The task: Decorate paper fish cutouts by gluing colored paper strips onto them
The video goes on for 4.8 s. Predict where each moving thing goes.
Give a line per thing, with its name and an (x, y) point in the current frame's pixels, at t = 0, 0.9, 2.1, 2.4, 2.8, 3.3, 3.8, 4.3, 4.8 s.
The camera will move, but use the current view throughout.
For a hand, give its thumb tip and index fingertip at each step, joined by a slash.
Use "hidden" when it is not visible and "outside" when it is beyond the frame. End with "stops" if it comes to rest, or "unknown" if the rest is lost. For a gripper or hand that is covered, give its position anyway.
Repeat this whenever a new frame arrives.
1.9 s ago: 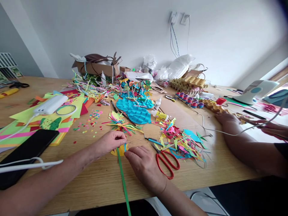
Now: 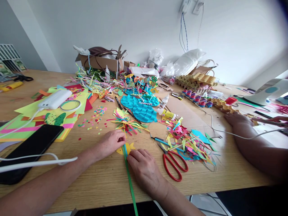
short blue paper strip: (126, 150) hidden hidden hidden hidden hidden (153, 134) stops
short red paper strip: hidden hidden (132, 109) (133, 118) (132, 127) (134, 133) (129, 146) (126, 150) (126, 149)
left hand: (124, 142)/(123, 144) (127, 130)/(131, 134) (136, 107)/(133, 106) (137, 112)/(134, 114) (137, 120)/(131, 123) (139, 127)/(134, 129) (130, 141)/(127, 142) (125, 143)/(125, 145) (125, 142)/(124, 144)
right hand: (128, 160)/(129, 163) (155, 133)/(150, 131) (131, 113)/(132, 113) (132, 124)/(134, 127) (136, 129)/(136, 134) (138, 137)/(135, 139) (134, 152)/(133, 156) (130, 158)/(130, 161) (129, 160)/(130, 161)

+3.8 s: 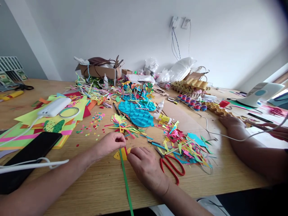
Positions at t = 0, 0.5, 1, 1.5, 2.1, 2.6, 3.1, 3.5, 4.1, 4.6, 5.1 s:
short red paper strip: (126, 151) (123, 155) stops
left hand: (127, 145)/(124, 147) (123, 148)/(122, 150) (122, 147)/(121, 150) (121, 147)/(121, 150) (121, 147)/(121, 150) (121, 147)/(121, 150) (120, 146)/(122, 149) (116, 149)/(125, 153) (116, 174)/(129, 169) (118, 174)/(129, 171) (119, 174)/(128, 171)
right hand: (131, 157)/(130, 161) (127, 164)/(127, 166) (127, 166)/(127, 166) (127, 165)/(127, 166) (127, 166)/(127, 167) (127, 166)/(127, 167) (127, 167)/(126, 168) (140, 160)/(133, 160) (129, 156)/(124, 160) (127, 153)/(123, 157) (126, 149)/(123, 153)

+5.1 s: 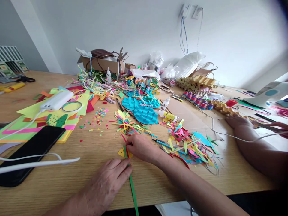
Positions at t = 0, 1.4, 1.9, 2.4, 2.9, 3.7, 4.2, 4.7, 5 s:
long green paper strip: (132, 184) (134, 183) (137, 179) (172, 163) (162, 176) (139, 167) (133, 165) stops
left hand: (123, 171)/(133, 168) (114, 159)/(126, 158) (114, 161)/(127, 159) (112, 160)/(126, 158) (135, 151)/(139, 160) (136, 141)/(130, 143) (129, 142)/(126, 143) (126, 142)/(125, 144) (126, 142)/(125, 144)
right hand: (130, 146)/(127, 150) (141, 199)/(135, 199) (146, 183)/(142, 185) (173, 166)/(169, 163) (160, 181)/(160, 180) (145, 172)/(136, 172) (138, 174)/(134, 176) (137, 177)/(134, 179) (136, 177)/(134, 180)

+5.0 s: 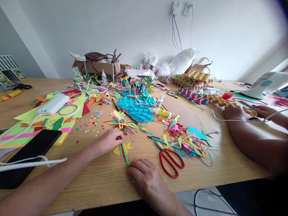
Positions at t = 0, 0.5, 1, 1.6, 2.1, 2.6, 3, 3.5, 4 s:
long green paper strip: (128, 164) (128, 163) (127, 164) (127, 164) (128, 164) (128, 166) (129, 170) stops
left hand: (122, 141)/(121, 143) (122, 141)/(121, 143) (122, 140)/(121, 143) (122, 140)/(121, 143) (122, 140)/(121, 143) (120, 138)/(122, 141) (122, 162)/(128, 164) (122, 172)/(130, 168) (121, 173)/(130, 169)
right hand: (130, 173)/(128, 176) (130, 172)/(128, 175) (130, 173)/(129, 177) (130, 174)/(129, 178) (130, 174)/(129, 178) (123, 204)/(128, 192) (138, 154)/(134, 157) (129, 150)/(125, 154) (125, 141)/(124, 144)

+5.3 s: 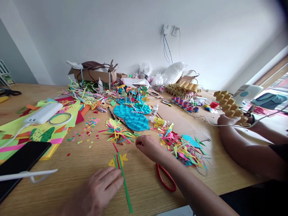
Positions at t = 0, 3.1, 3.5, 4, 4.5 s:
left hand: (110, 182)/(125, 179) (104, 142)/(111, 141) (106, 142)/(110, 141) (113, 139)/(112, 148) (119, 141)/(116, 146)
right hand: (140, 145)/(136, 147) (115, 143)/(115, 143) (117, 142)/(115, 144) (117, 144)/(115, 146) (121, 147)/(121, 145)

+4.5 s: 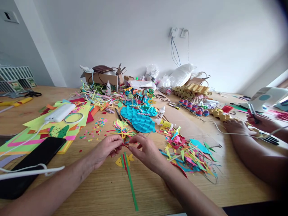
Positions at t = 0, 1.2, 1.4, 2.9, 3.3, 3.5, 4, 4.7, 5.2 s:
short red paper strip: (126, 145) (131, 153) (131, 155) (128, 160) stops
left hand: (126, 141)/(123, 146) (132, 148)/(129, 151) (130, 151)/(129, 152) (126, 153)/(126, 156) (126, 153)/(126, 156) (126, 153)/(127, 156) (126, 152)/(126, 156) (125, 151)/(127, 155) (121, 169)/(128, 172)
right hand: (128, 147)/(128, 145) (134, 159)/(134, 161) (134, 162)/(133, 164) (131, 166)/(129, 169) (131, 166)/(129, 169) (131, 166)/(129, 169) (131, 166)/(129, 169) (131, 172)/(128, 174) (136, 159)/(132, 163)

